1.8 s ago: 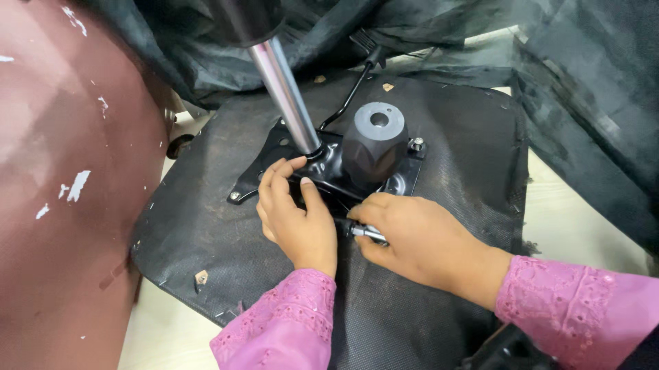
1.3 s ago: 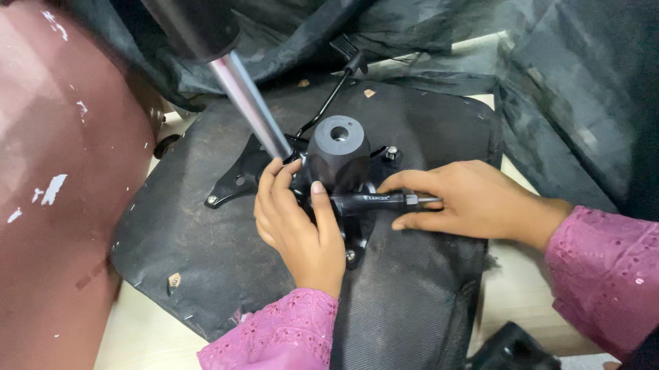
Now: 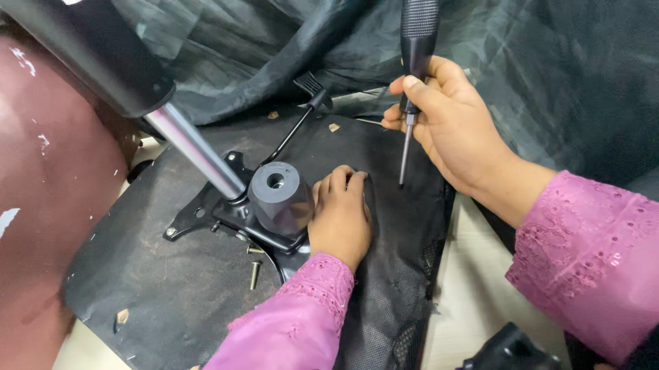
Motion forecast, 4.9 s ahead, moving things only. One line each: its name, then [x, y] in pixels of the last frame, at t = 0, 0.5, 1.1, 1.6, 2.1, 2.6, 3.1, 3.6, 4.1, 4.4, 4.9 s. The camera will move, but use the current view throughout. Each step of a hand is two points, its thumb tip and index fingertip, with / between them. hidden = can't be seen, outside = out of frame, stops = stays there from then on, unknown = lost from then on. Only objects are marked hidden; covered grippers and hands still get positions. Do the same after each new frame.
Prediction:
black-handled screwdriver: [414, 87] [371, 107] [362, 110] [356, 120] [388, 138] [390, 168] stops
left hand: [362, 203]/[363, 176] [354, 202]/[361, 180] [357, 205]/[361, 180] [355, 193]/[358, 179] [355, 200]/[358, 179] [358, 194]/[360, 175] [358, 188]/[356, 180] [349, 197]/[362, 174] [360, 198]/[361, 171] [353, 204]/[362, 171] [352, 204]/[359, 172]
right hand: [410, 84]/[404, 65] [367, 120]/[367, 90] [357, 132]/[362, 96] [348, 141]/[351, 101] [380, 147]/[382, 120] [385, 176]/[373, 148] [384, 177]/[371, 148] stops

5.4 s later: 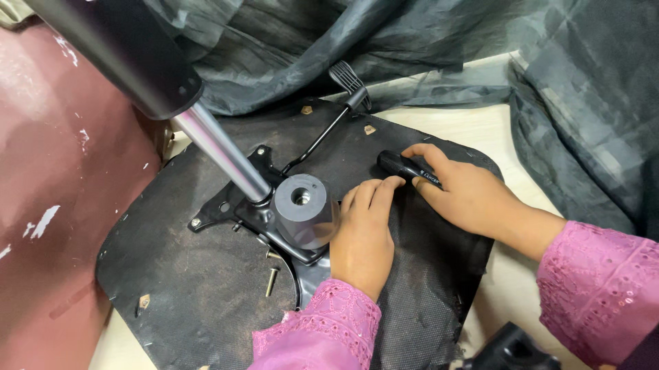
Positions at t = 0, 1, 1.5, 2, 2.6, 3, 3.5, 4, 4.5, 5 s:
black-handled screwdriver: [424, 177] [430, 176] [432, 176] [427, 179] [437, 186] [429, 211] [412, 220] [411, 210] stops
left hand: [380, 217]/[398, 180] [390, 203]/[396, 181] [390, 208]/[391, 192] [393, 202]/[385, 206] [393, 215]/[407, 186] [388, 213]/[391, 180] [394, 219]/[389, 172] [396, 223]/[390, 171] [398, 216]/[387, 173] [407, 209]/[389, 174]
right hand: [417, 185]/[409, 153] [422, 183]/[414, 155] [422, 183]/[412, 160] [424, 183]/[411, 164] [423, 194]/[403, 170] [399, 213]/[395, 186] [398, 218]/[389, 199] [392, 212]/[401, 197] [393, 214]/[405, 199] [392, 217]/[398, 199]

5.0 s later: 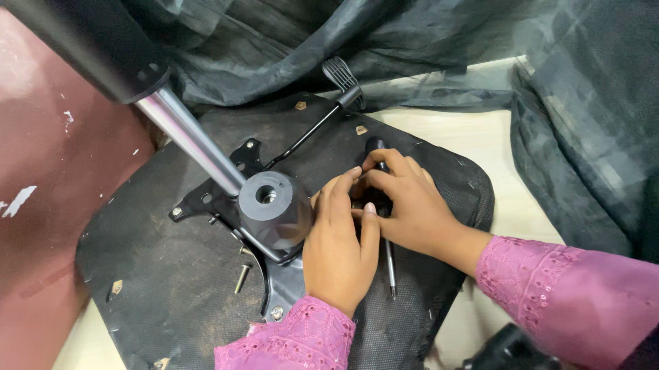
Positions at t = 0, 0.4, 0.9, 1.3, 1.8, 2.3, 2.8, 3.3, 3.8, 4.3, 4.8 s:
left hand: [370, 208]/[355, 170] [375, 209]/[359, 175] [379, 209]/[361, 179] [383, 209]/[364, 181] stops

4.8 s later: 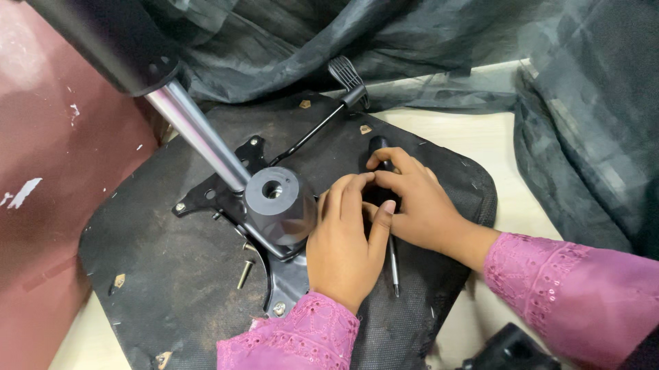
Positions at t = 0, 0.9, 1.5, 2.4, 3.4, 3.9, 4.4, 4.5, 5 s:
black-handled screwdriver: [387, 209] [388, 209] [389, 209] [388, 209] [397, 207] [397, 205] [391, 207] [391, 209] [406, 201]
left hand: [390, 206]/[368, 178] [390, 206]/[368, 178] [391, 207]/[369, 178] [392, 207]/[369, 179] [394, 215]/[361, 178] [399, 216]/[356, 176] [410, 231]/[367, 173] [412, 236]/[370, 172] [377, 215]/[364, 202]
right hand: [367, 210]/[371, 187] [366, 212]/[373, 191] [368, 213]/[373, 193] [368, 213]/[373, 193] [380, 205]/[376, 193] [380, 207]/[375, 191] [379, 213]/[377, 199] [380, 213]/[380, 199] [379, 192]/[387, 176]

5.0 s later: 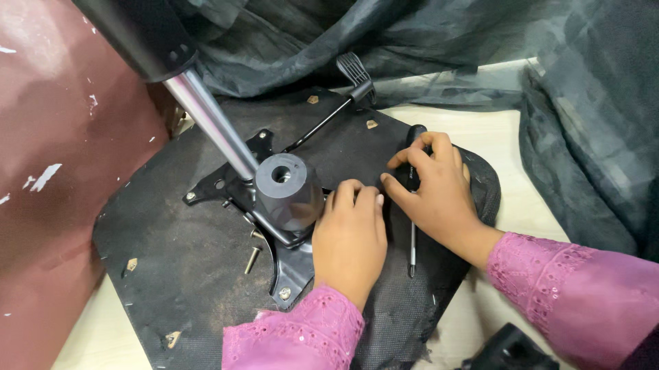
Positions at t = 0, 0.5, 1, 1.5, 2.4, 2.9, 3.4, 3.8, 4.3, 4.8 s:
left hand: [385, 203]/[372, 190] [370, 199]/[376, 184] [377, 197]/[376, 181] [373, 197]/[376, 177] [377, 196]/[373, 182] [374, 201]/[378, 183] [378, 193]/[378, 179] [373, 200]/[380, 173] [375, 198]/[380, 161] [378, 196]/[376, 163]

